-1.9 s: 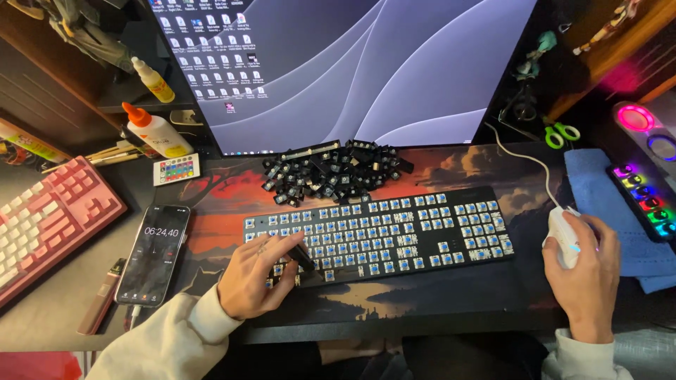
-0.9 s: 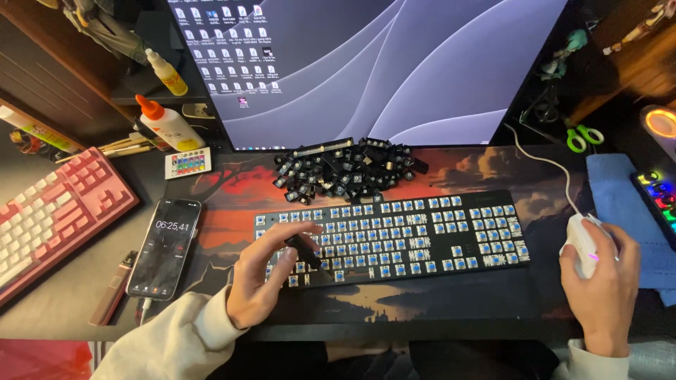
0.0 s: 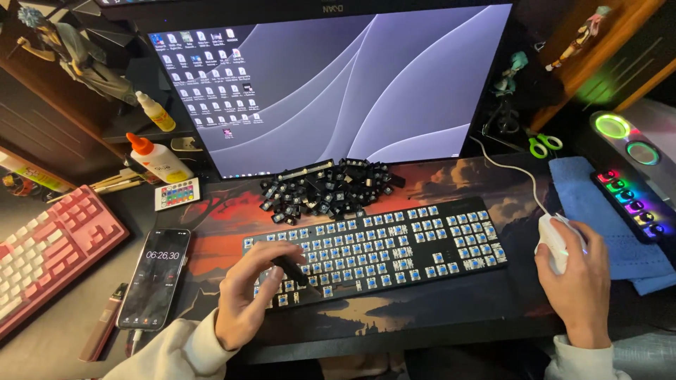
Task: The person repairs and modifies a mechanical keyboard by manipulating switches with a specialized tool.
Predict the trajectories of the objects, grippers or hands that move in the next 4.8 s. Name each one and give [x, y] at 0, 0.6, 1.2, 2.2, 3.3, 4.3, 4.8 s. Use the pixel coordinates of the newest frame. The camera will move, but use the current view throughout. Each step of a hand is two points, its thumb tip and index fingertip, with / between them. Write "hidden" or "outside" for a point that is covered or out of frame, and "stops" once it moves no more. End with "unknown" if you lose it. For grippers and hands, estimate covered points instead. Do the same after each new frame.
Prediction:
black-handled screwdriver: [295, 271] [294, 265] [296, 265] [306, 284] hidden hidden hidden
left hand: [279, 272]/[293, 250] [277, 265]/[291, 239] [282, 267]/[284, 237] [286, 301]/[290, 271] [322, 311]/[312, 277] unknown
right hand: [542, 247]/[554, 226] [541, 247]/[553, 225] [536, 246]/[546, 221] [325, 280]/[300, 248] [306, 287]/[297, 269] [298, 283]/[295, 279] [295, 285]/[293, 281]

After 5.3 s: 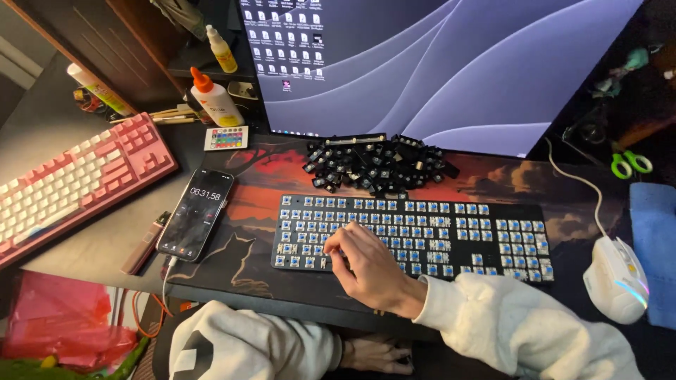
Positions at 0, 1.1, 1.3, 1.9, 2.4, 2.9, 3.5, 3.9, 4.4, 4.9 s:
black-handled screwdriver: hidden [354, 274] [385, 230] [377, 238] [363, 246] [363, 244] [360, 234] [354, 242] [360, 238] [351, 241]
left hand: [390, 377]/[405, 378] [344, 316]/[335, 284] [376, 348]/[376, 331] unknown
right hand: [332, 255]/[332, 251] [373, 275]/[364, 299] [403, 240]/[397, 273] [395, 244]/[383, 269] [378, 255]/[357, 256] [367, 244]/[368, 231] [350, 245]/[351, 234] [344, 252]/[345, 240] [341, 248]/[356, 241] [359, 224]/[343, 251]

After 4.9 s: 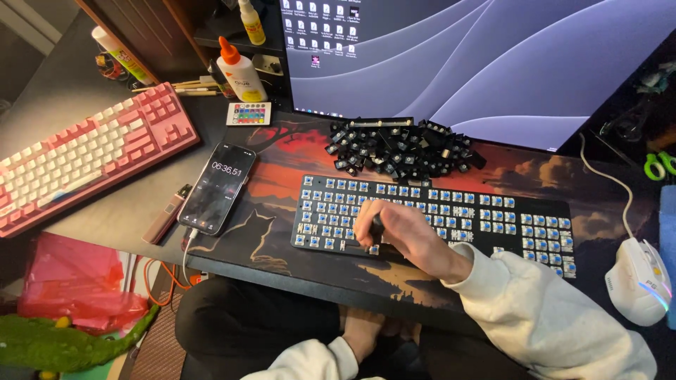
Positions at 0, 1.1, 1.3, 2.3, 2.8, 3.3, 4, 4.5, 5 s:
right hand: [387, 209]/[365, 235] [379, 225]/[371, 230] [382, 231]/[378, 223] [381, 220]/[368, 214] [367, 239]/[364, 230] [360, 253]/[353, 234] [361, 253]/[349, 223] [366, 250]/[351, 216] [367, 249]/[355, 216]

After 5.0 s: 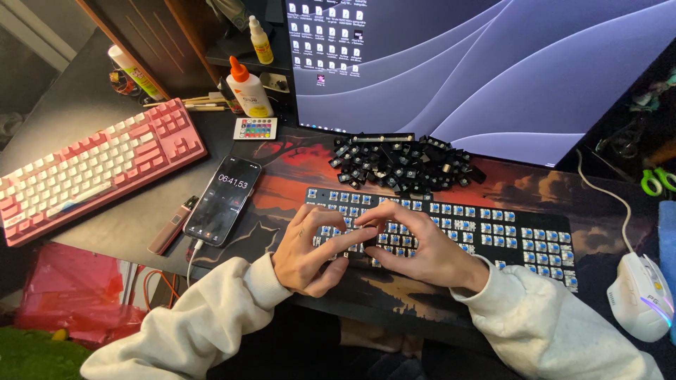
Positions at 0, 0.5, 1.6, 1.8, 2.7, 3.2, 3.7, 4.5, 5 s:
black-handled screwdriver: [371, 239] [371, 240] [371, 246] [371, 245] [373, 248] stops
left hand: [340, 260]/[366, 232] [340, 262]/[363, 232] [341, 260]/[370, 236] [341, 258]/[368, 235] [342, 260]/[371, 239] [343, 261]/[373, 240] [346, 265]/[374, 242] stops

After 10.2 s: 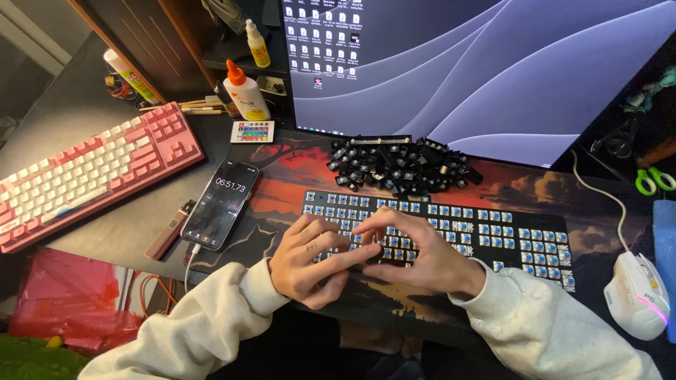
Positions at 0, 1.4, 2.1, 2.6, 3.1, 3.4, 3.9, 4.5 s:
black-handled screwdriver: [374, 256] [320, 226] [303, 237] [286, 244] [292, 241] stops
left hand: [339, 274]/[372, 246] [304, 202]/[305, 181] [303, 216]/[311, 192] [307, 220]/[313, 191] [309, 206]/[311, 191] [304, 219]/[312, 190] [306, 219]/[312, 192] [309, 209]/[312, 192]
right hand: [368, 270]/[358, 234] [305, 242]/[305, 224] [282, 255]/[293, 237] [295, 223]/[274, 248] [297, 218]/[279, 249] [290, 234]/[286, 238] [289, 240]/[284, 240] [287, 246]/[279, 251]

